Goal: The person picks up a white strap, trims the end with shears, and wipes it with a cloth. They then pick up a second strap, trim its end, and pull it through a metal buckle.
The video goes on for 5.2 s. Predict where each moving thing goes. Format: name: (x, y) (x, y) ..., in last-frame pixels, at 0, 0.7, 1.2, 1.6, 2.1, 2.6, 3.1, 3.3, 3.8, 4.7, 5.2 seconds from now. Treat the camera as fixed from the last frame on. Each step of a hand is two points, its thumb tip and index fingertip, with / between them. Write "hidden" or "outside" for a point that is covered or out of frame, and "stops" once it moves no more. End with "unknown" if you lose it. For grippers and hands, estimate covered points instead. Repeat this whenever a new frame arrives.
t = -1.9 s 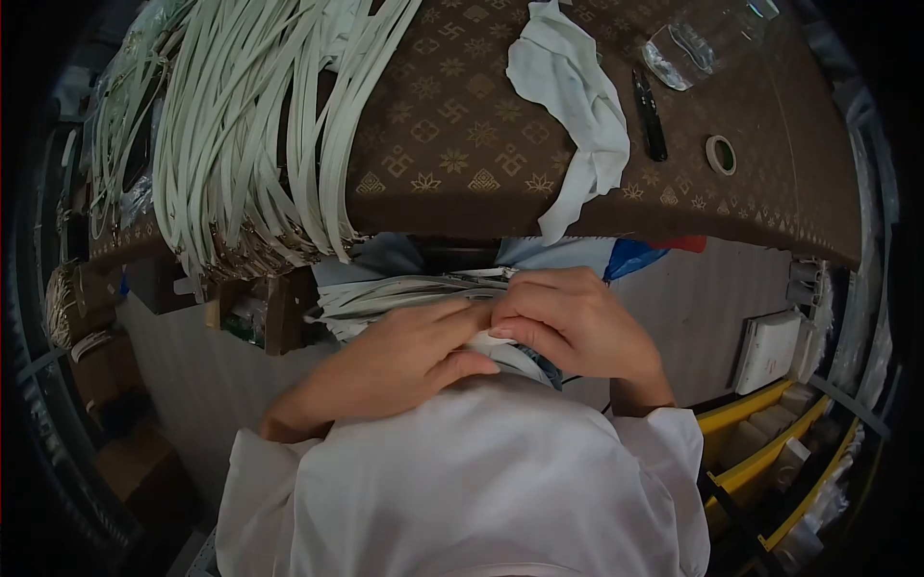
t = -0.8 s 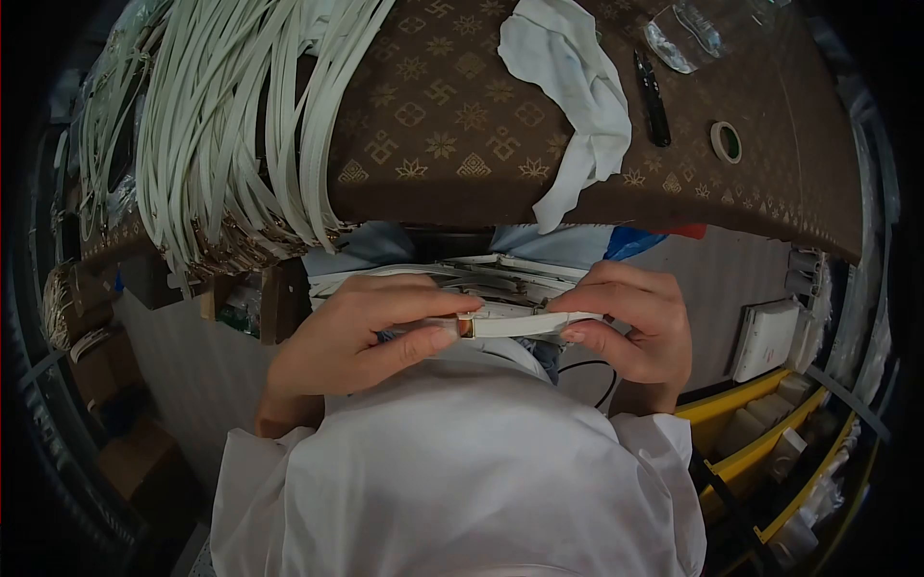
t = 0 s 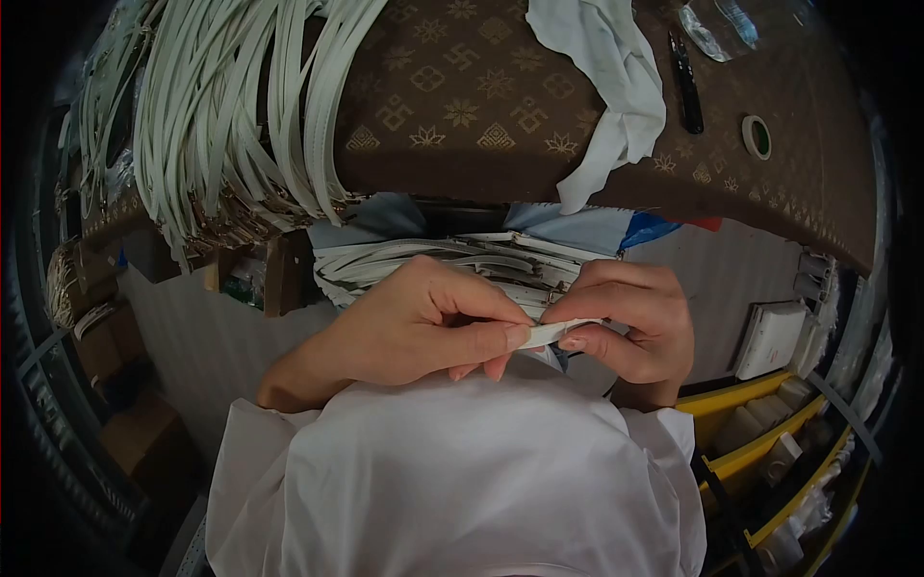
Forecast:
white strap with gold clasps: (540, 335) (539, 331) (517, 324) (532, 319) (535, 260) (496, 208) (504, 199) (505, 198) (511, 199) (534, 240) (533, 248)
black thread snips: (686, 85) (686, 85) (686, 85) (686, 85) (686, 85) (732, 87) (529, 234) (528, 232) (531, 235) (622, 184) (635, 188)
left hand: (510, 338)/(525, 347) (513, 336)/(531, 342) (518, 297)/(524, 331) (510, 324)/(523, 332) (503, 271)/(517, 280) (472, 245)/(500, 226) (473, 247)/(506, 214) (469, 248)/(506, 212) (480, 254)/(512, 216) (506, 252)/(534, 247) (513, 260)/(540, 261)
right hand: (561, 343)/(556, 315) (561, 341)/(555, 310) (560, 328)/(556, 301) (558, 326)/(553, 298) (685, 163)/(692, 150) (706, 107)/(707, 106) (530, 263)/(542, 197) (532, 258)/(541, 197) (534, 262)/(545, 205) (575, 181)/(550, 209) (589, 189)/(560, 215)

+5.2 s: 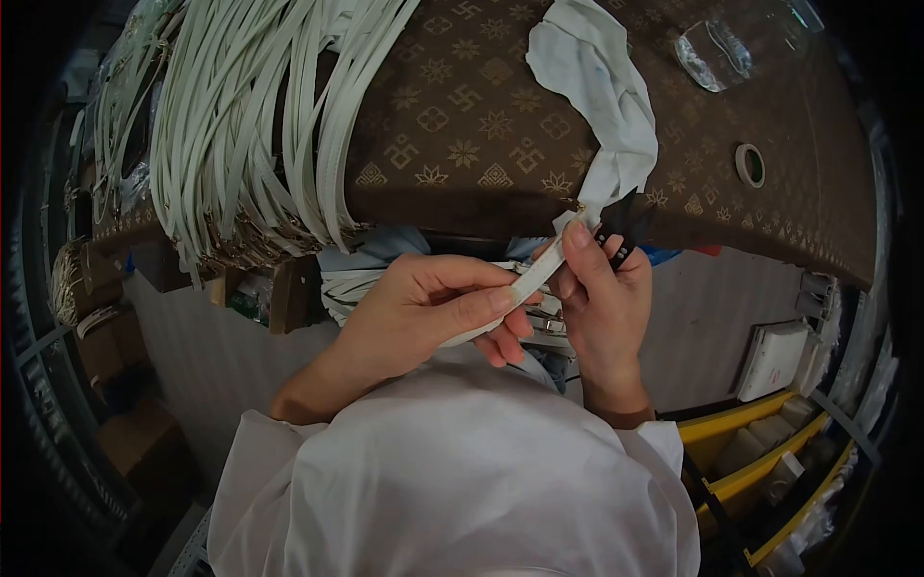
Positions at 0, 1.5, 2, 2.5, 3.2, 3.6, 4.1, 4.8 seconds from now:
white strap with gold clasps: (525, 284) (517, 260) (527, 285) (471, 301) (540, 278) (524, 278) (492, 342) (413, 339)
black thread snips: (624, 225) (571, 261) (711, 123) (711, 123) (711, 123) (711, 123) (711, 123) (705, 117)
left hand: (507, 295)/(532, 295) (490, 274)/(522, 256) (502, 310)/(517, 296) (251, 309)/(259, 296) (283, 393)/(286, 327) (292, 399)/(302, 330) (349, 369)/(366, 352) (375, 352)/(425, 324)
right hand: (579, 229)/(552, 253) (564, 285)/(581, 240) (583, 284)/(573, 256) (862, 358)/(858, 350) (854, 248)/(847, 243) (848, 239)/(838, 233) (848, 396)/(839, 377) (714, 130)/(717, 122)

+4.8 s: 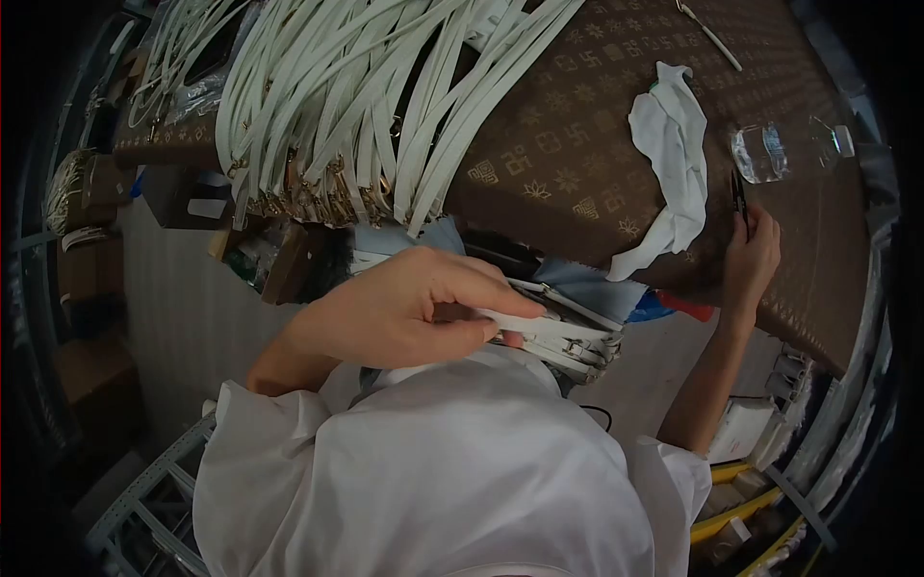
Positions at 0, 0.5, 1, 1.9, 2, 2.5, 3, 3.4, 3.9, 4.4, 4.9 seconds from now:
white strap with gold clasps: (527, 325) (525, 326) (526, 326) (524, 330) (525, 330) (527, 330) (547, 328) (533, 284) (435, 204) hidden hidden
black thread snips: (741, 202) (572, 343) (564, 345) (559, 350) (559, 350) (559, 351) (722, 253) (742, 196) stops
left hand: (485, 331)/(539, 314) (504, 339)/(545, 292) (507, 341)/(547, 293) (508, 346)/(548, 293) (512, 346)/(545, 296) (516, 344)/(547, 296) (515, 341)/(547, 289) (484, 254)/(516, 235) (76, 157)/(89, 133) (152, 120)/(159, 92) (296, 155)/(294, 127)
right hand: (746, 214)/(750, 208) (570, 366)/(582, 314) (566, 361)/(576, 318) (563, 366)/(571, 322) (561, 366)/(570, 323) (566, 365)/(572, 324) (711, 260)/(721, 238) (567, 360)/(558, 323) (695, 438)/(692, 436) unknown

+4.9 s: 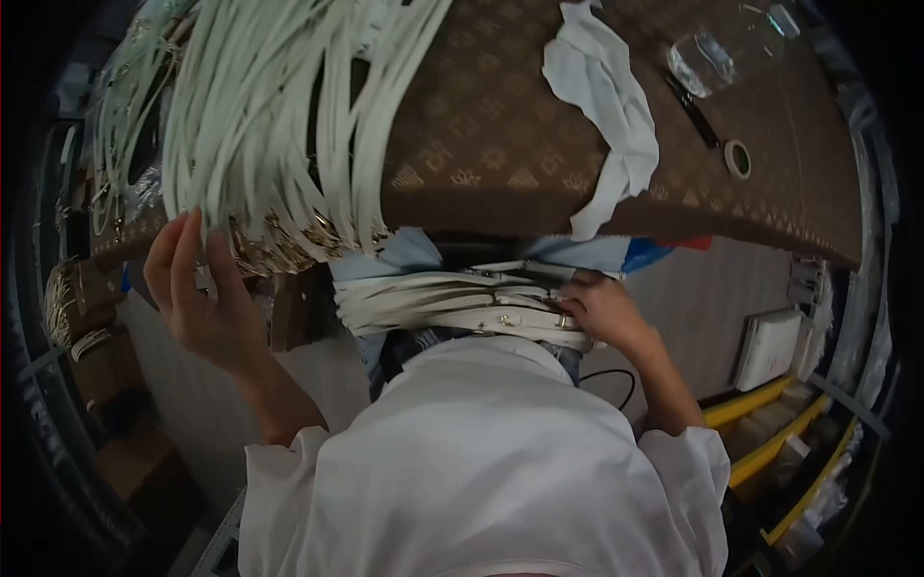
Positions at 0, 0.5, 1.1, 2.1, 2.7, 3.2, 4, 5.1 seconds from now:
white strap with gold clasps: hidden (520, 302) (548, 317) (555, 326) (561, 336) (572, 341) (571, 342) (575, 334)
left hand: (222, 229)/(209, 208) (424, 300)/(438, 288) (518, 337)/(534, 294) (519, 323)/(517, 321) (525, 340)/(535, 333) (550, 356)/(557, 353) (554, 357)/(564, 358) (559, 350)/(563, 351)
right hand: (567, 306)/(568, 299) (591, 318)/(600, 294) (577, 330)/(583, 300) (613, 295)/(590, 323) (614, 307)/(593, 329) (609, 309)/(595, 328) (603, 308)/(589, 330) (603, 299)/(594, 326)

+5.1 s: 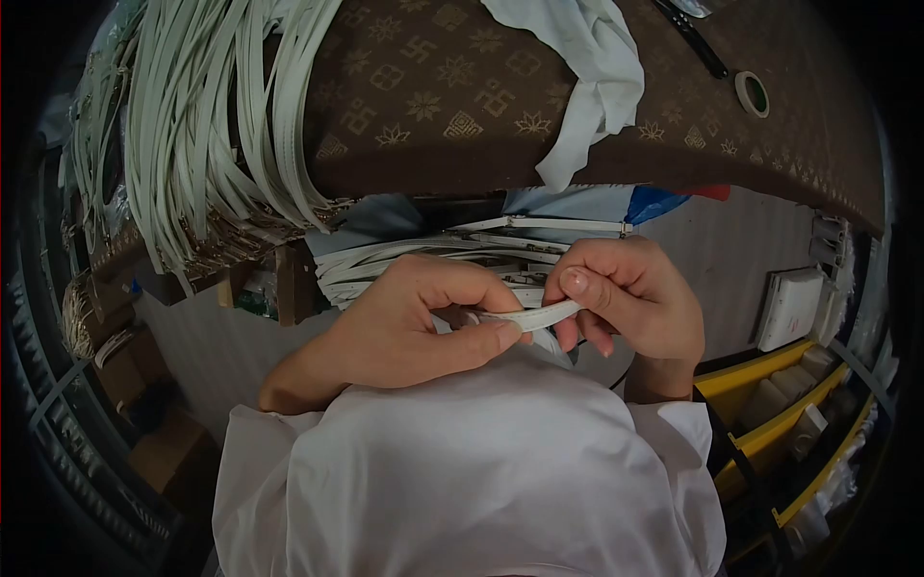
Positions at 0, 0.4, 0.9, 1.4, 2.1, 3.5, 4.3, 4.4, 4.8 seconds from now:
black thread snips: (694, 39) (694, 39) (691, 38) (519, 247) (508, 235) (529, 229) (529, 228) (542, 214) (520, 237)
white strap with gold clasps: (530, 319) (513, 234) (479, 217) (473, 200) (476, 190) (483, 194) (489, 197) (490, 197) (476, 195)
left hand: (506, 340)/(516, 339) (494, 276)/(505, 278) (463, 257)/(488, 245) (456, 250)/(481, 230) (452, 250)/(473, 237) (454, 249)/(482, 218) (461, 254)/(489, 222) (464, 248)/(493, 220) (455, 237)/(484, 211)
right hand: (567, 274)/(557, 307) (692, 111)/(692, 107) (710, 52)/(714, 55) (519, 269)/(530, 195) (516, 263)/(524, 197) (534, 258)/(544, 187) (537, 254)/(551, 191) (546, 240)/(561, 174) (528, 262)/(540, 199)

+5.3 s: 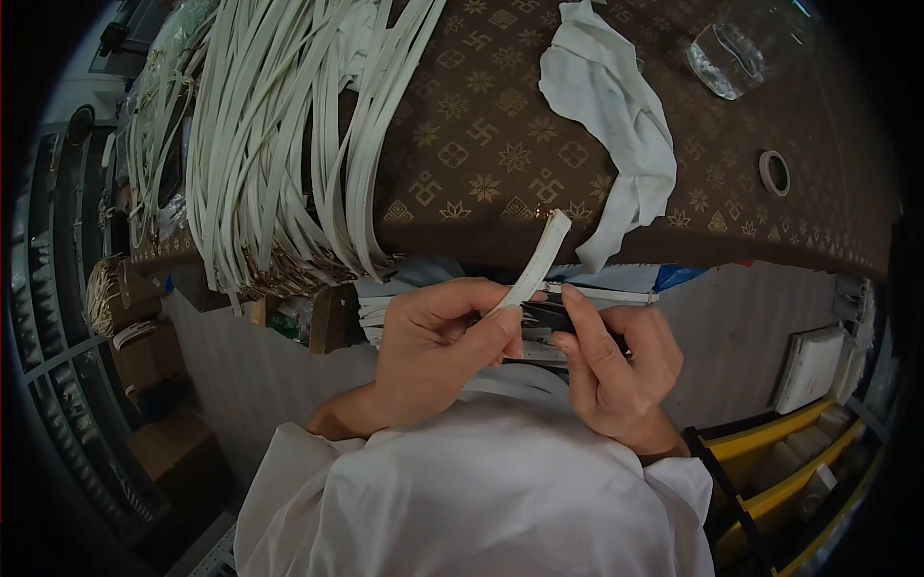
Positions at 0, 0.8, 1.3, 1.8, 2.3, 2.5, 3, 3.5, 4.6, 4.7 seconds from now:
black thread snips: (553, 316) (636, 292) (679, 242) (726, 169) stops
white strap with gold clasps: (525, 283) (537, 322) (535, 316) (553, 328) (545, 336) (552, 387) (539, 341) (537, 347) (551, 365) (549, 360)
left hand: (502, 311)/(530, 300) (525, 295)/(540, 344) (490, 277)/(544, 335) (515, 291)/(559, 339) (356, 368)/(373, 368) (520, 395)/(516, 391) (453, 367)/(459, 377) (430, 377)/(460, 376) (450, 379)/(471, 363) (448, 374)/(463, 364)
right hand: (553, 339)/(568, 290) (583, 288)/(572, 328) (648, 246)/(635, 234) (573, 313)/(563, 301) (814, 318)/(810, 319) (608, 347)/(594, 337) (662, 297)/(667, 309) (681, 293)/(682, 309) (670, 341)/(673, 338) (669, 342)/(673, 339)

